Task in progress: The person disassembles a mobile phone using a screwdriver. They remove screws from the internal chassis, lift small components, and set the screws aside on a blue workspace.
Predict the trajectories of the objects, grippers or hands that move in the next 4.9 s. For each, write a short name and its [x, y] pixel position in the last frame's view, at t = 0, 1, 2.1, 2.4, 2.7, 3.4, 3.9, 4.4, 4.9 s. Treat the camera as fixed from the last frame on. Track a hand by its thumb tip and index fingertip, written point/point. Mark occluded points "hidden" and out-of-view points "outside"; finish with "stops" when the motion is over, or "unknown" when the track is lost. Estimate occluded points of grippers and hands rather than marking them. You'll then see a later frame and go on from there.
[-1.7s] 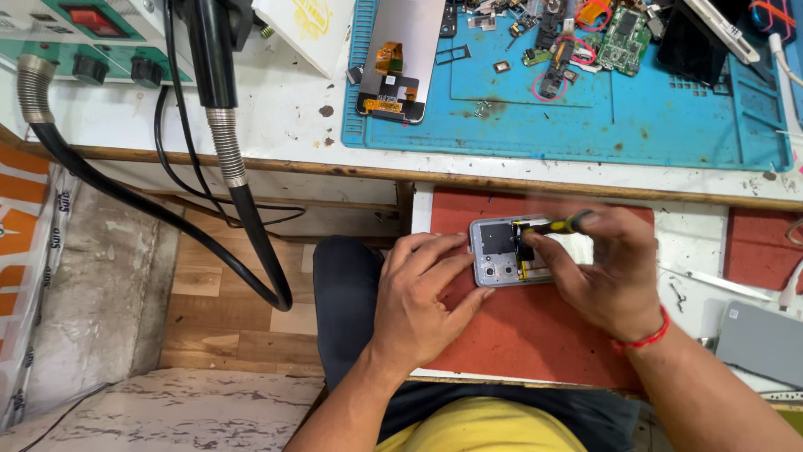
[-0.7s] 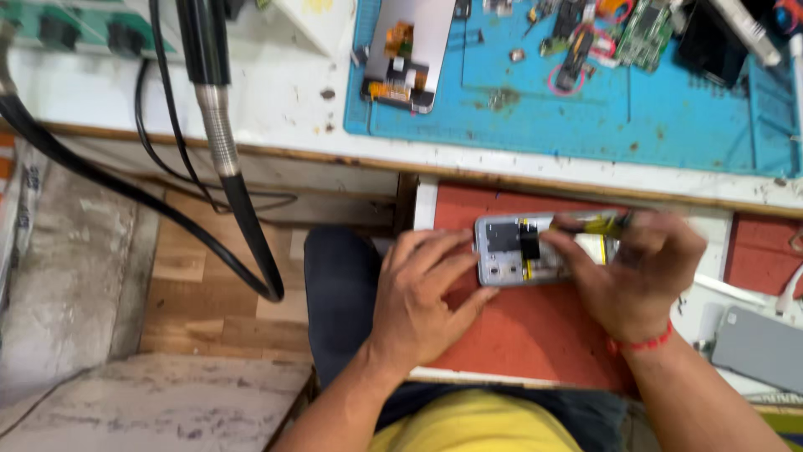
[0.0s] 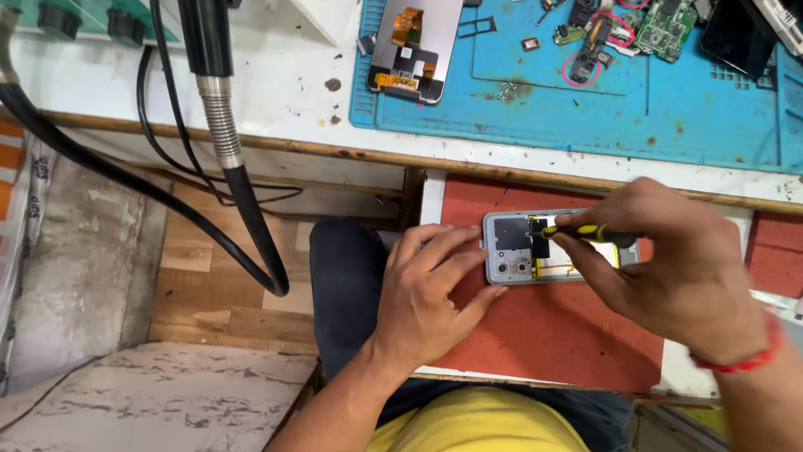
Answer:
black and yellow screwdriver: [587, 232] [577, 215] [558, 222] [563, 220] [674, 129] hidden hidden hidden hidden
right hand: [564, 245]/[579, 222] [574, 240]/[567, 181] [581, 223]/[589, 188] [555, 225]/[586, 188] [679, 97]/[701, 54] [518, 86]/[521, 81] [554, 188]/[558, 187] [526, 290]/[530, 277] [521, 291]/[513, 277]

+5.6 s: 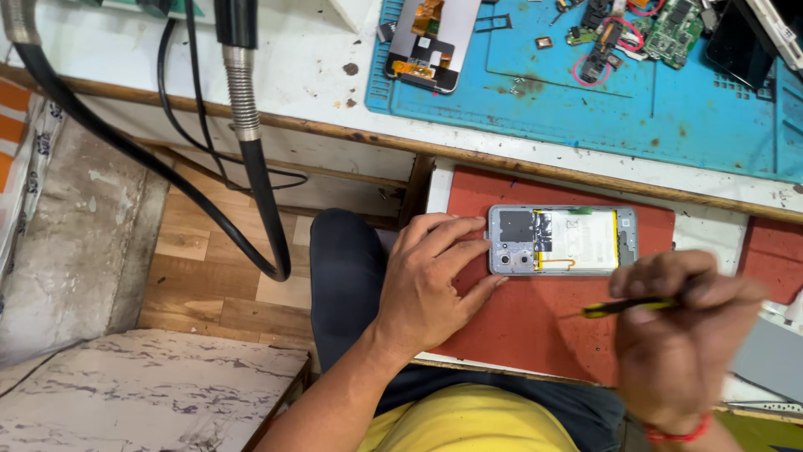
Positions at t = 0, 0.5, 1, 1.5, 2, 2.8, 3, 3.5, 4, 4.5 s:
black and yellow screwdriver: [631, 305] [639, 282] [615, 271] [608, 271] [606, 271] [570, 269] [569, 269] [569, 272] [569, 289] [568, 273]
right hand: [622, 310]/[673, 310] [592, 295]/[677, 261] [569, 270]/[660, 265] [561, 269]/[648, 267] [558, 270]/[641, 268] [546, 275]/[604, 260] [545, 276]/[607, 263] [540, 277]/[598, 263] [526, 285]/[588, 278] [545, 286]/[597, 289]

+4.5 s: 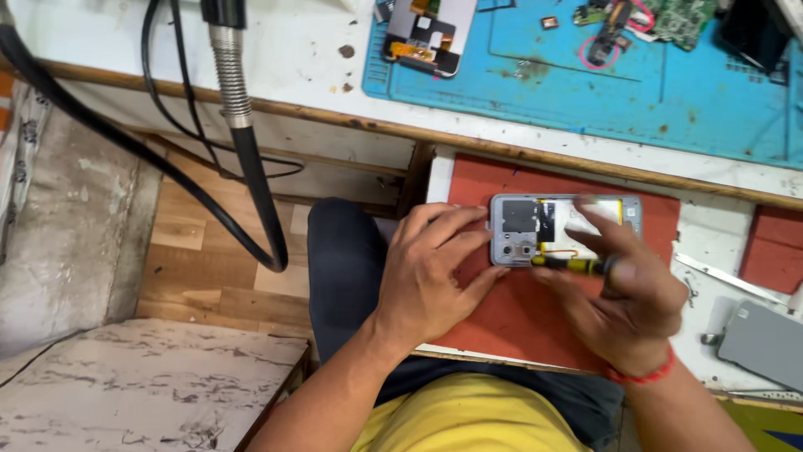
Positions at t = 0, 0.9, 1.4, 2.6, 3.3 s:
black and yellow screwdriver: [575, 265] [536, 268] [553, 266] [588, 271] [573, 267]
right hand: [550, 278]/[605, 282] [597, 322]/[558, 281] [580, 307]/[570, 268] [573, 291]/[605, 257] [546, 277]/[576, 239]

